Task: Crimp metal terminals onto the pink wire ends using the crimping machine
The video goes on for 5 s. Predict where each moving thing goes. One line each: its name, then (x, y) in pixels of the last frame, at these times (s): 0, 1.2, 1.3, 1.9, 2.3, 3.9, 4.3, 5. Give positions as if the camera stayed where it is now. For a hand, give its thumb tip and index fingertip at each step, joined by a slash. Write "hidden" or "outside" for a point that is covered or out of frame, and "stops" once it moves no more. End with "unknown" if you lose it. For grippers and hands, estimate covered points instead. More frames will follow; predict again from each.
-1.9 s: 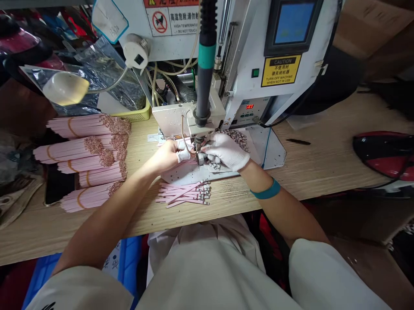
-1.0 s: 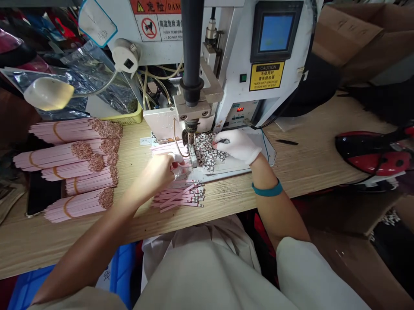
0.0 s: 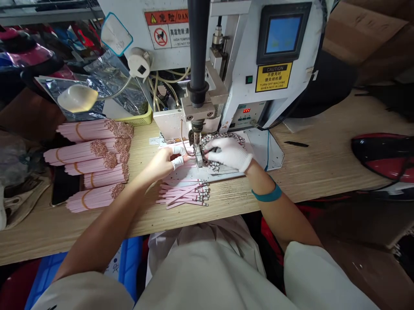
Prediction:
left hand: (191, 158)/(187, 161) (195, 159)/(192, 161) (195, 158)/(192, 161) (194, 157)/(189, 161) (195, 155)/(191, 158) (195, 156)/(194, 157) stops
right hand: (209, 153)/(206, 154) (215, 142)/(208, 143) (210, 145)/(204, 145) (206, 143)/(204, 143) (203, 148)/(202, 147) (199, 152)/(202, 146) stops

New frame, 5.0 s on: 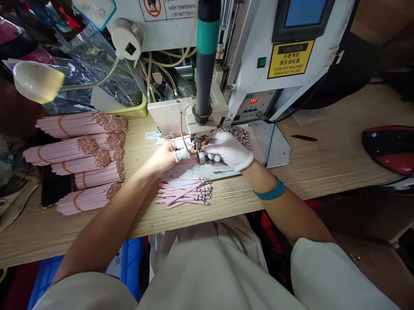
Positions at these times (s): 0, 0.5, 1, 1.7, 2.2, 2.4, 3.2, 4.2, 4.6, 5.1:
pink wire: (191, 151) (192, 151) (187, 170) hidden hidden hidden hidden hidden hidden hidden
left hand: (195, 155)/(196, 154) (195, 155)/(197, 154) (192, 171)/(191, 170) (190, 160)/(187, 160) (193, 156)/(185, 162) (193, 155)/(186, 162) (194, 155)/(192, 158) (193, 154)/(194, 156) (189, 157)/(186, 159) (184, 159)/(172, 161)
right hand: (202, 148)/(205, 143) (202, 148)/(205, 143) (218, 139)/(215, 138) (207, 145)/(210, 145) (204, 147)/(204, 143) (202, 148)/(203, 144) (202, 148)/(203, 144) (202, 148)/(206, 143) (204, 146)/(206, 141) (210, 150)/(205, 153)

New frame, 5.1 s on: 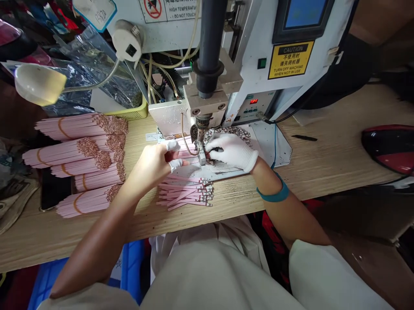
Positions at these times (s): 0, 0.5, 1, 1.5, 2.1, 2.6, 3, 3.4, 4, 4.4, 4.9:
pink wire: hidden (191, 159) (189, 156) (191, 153) stops
left hand: (185, 161)/(173, 162) (187, 162)/(189, 164) (193, 156)/(189, 162) (193, 157)/(192, 160) (192, 156)/(192, 159) (195, 156)/(195, 158) (194, 157)/(195, 156) (195, 156)/(195, 155) (198, 156)/(197, 155) stops
right hand: (210, 151)/(206, 153) (208, 146)/(208, 146) (203, 150)/(207, 142) stops

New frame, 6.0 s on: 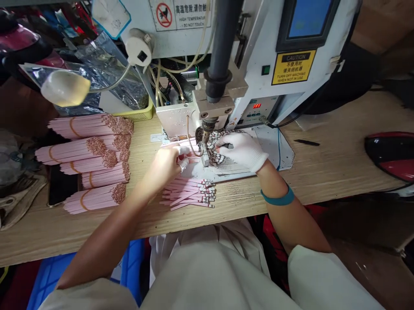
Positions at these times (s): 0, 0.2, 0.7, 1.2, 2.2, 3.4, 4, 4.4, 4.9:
pink wire: (192, 158) (191, 149) (188, 154) (193, 157) (197, 156) (193, 177) hidden hidden hidden
pink wire: hidden hidden hidden hidden hidden hidden (187, 214) (187, 214) (193, 226)
left hand: (188, 160)/(188, 160) (186, 155)/(184, 155) (188, 161)/(191, 164) (199, 158)/(195, 163) (196, 158)/(195, 162) (183, 181)/(192, 178) (184, 177)/(180, 179) (186, 204)/(179, 206) (187, 227)/(186, 217)
right hand: (221, 148)/(216, 148) (217, 147)/(213, 149) (213, 144)/(212, 144) (208, 154)/(210, 147) (209, 152)/(210, 148) (225, 138)/(218, 136) (221, 150)/(218, 151) (224, 148)/(220, 148) (219, 149)/(218, 146)

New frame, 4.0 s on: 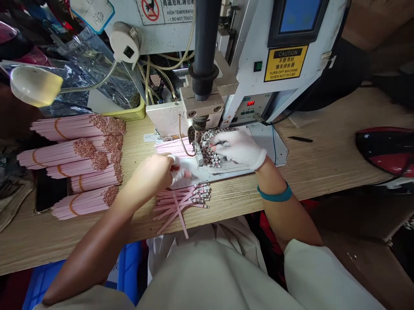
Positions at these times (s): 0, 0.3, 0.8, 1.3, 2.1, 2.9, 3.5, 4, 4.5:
pink wire: (180, 215) (180, 215) (188, 226) (194, 234) hidden hidden hidden hidden hidden
left hand: (176, 177)/(173, 179) (179, 205)/(173, 207) (183, 226)/(182, 216) (192, 243)/(196, 236) (180, 184)/(186, 167) (200, 174)/(184, 167) (183, 161)/(176, 169) (190, 158)/(187, 162) (188, 159)/(188, 160)
right hand: (213, 148)/(210, 149) (216, 146)/(212, 146) (211, 147)/(210, 144) (216, 145)/(214, 143) (211, 151)/(211, 149) (211, 145)/(210, 144) (208, 148)/(208, 147) (200, 149)/(202, 144) (199, 150)/(201, 146)

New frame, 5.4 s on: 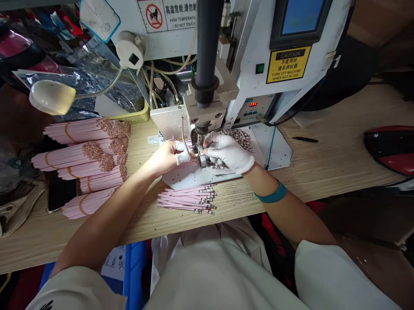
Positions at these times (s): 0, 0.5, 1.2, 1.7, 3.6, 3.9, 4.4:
pink wire: hidden hidden (190, 160) (190, 160) hidden (189, 184) (188, 201)
left hand: (192, 159)/(191, 161) (184, 169)/(181, 165) (181, 162)/(184, 163) (184, 160)/(183, 162) unknown
right hand: (201, 152)/(206, 147) (217, 154)/(212, 157) (210, 150)/(212, 150) (207, 153)/(206, 149) (204, 151)/(207, 146) (213, 152)/(211, 154) (211, 150)/(209, 152)

